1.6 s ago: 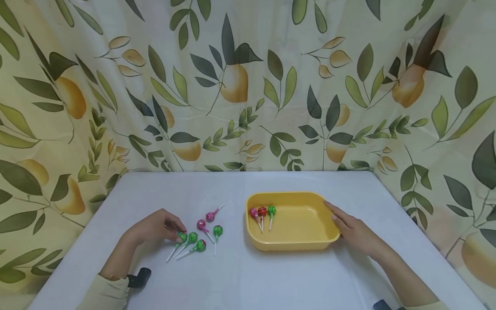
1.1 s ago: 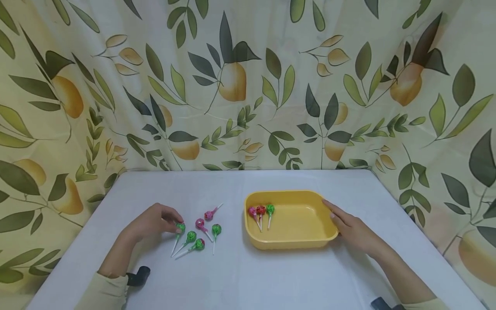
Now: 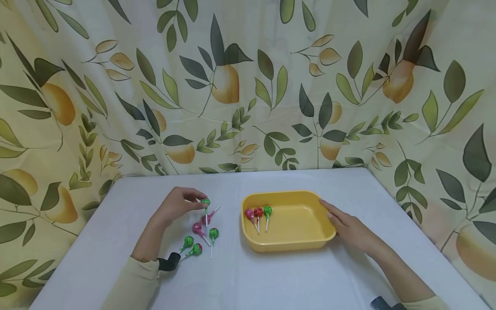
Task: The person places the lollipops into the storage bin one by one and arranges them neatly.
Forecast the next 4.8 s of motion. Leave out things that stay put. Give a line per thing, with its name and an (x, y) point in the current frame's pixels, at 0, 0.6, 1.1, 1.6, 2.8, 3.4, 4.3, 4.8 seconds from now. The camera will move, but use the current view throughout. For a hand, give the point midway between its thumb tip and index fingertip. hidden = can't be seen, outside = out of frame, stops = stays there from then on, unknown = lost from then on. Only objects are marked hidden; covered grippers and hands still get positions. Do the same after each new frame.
green lollipop: (205, 205) (232, 200) (251, 199) (266, 202) (280, 211) (278, 212) stops
left hand: (215, 203) (242, 197) (261, 196) (276, 199) (290, 207) (288, 209) (287, 203) (271, 198)

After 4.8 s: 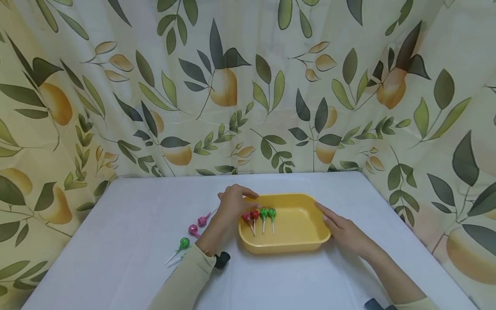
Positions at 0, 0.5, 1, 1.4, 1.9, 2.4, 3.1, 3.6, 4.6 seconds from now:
pink lollipop: (195, 231) (195, 231) (195, 231) (195, 231) (195, 232) (193, 231) (195, 225) (204, 214) (240, 203)
left hand: (268, 200) (238, 201) (213, 209) (204, 218) (203, 228) (204, 228) (205, 224) (214, 212) (250, 201)

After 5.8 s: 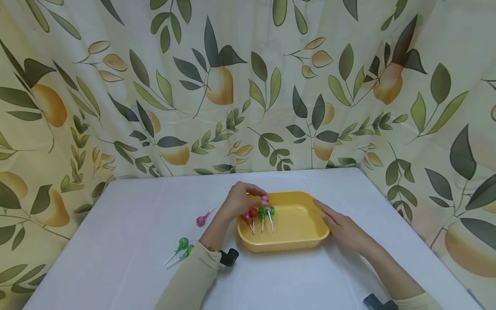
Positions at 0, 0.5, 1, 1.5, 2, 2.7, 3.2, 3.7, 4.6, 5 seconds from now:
pink lollipop: (266, 201) (274, 203) (279, 206) (280, 209) stops
left hand: (275, 198) (283, 201) (288, 204) (290, 206) (290, 208) (290, 206) (284, 200) (269, 196) (229, 205) (217, 216)

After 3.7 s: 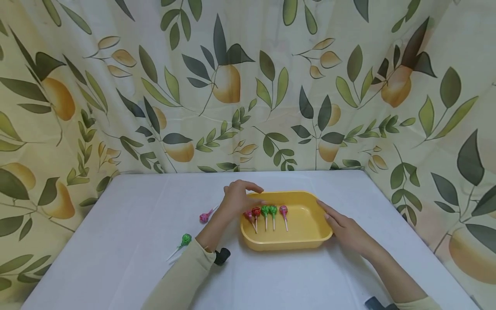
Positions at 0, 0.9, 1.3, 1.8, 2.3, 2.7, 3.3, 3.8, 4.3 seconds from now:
pink lollipop: (205, 217) (205, 217) (205, 217) (203, 221) (202, 225) (201, 221) (207, 206) (223, 199) (247, 195)
left hand: (273, 196) (232, 203) (220, 214) (212, 218) (214, 222) (213, 217) (218, 204) (235, 195) (258, 192)

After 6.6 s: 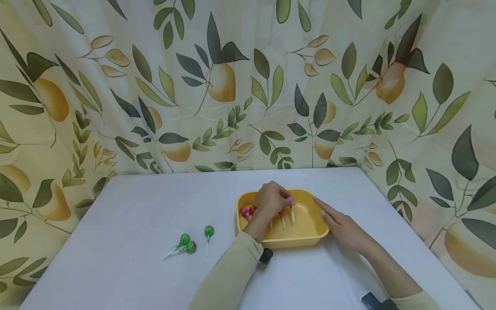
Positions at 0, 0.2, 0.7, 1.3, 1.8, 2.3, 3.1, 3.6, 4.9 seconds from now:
left hand: (300, 199) (299, 201) (299, 205) (299, 206) (299, 206) (299, 201) (280, 199) (252, 199) (201, 227)

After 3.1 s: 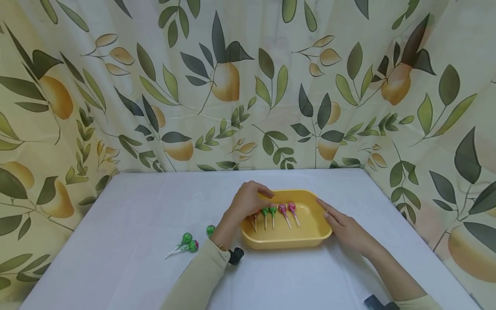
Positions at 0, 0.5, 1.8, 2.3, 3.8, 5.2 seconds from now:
green lollipop: (185, 240) (185, 240) (185, 240) (186, 239) (197, 208) (260, 193)
left hand: (283, 200) (255, 199) (203, 226) (199, 237) (206, 207) (270, 191)

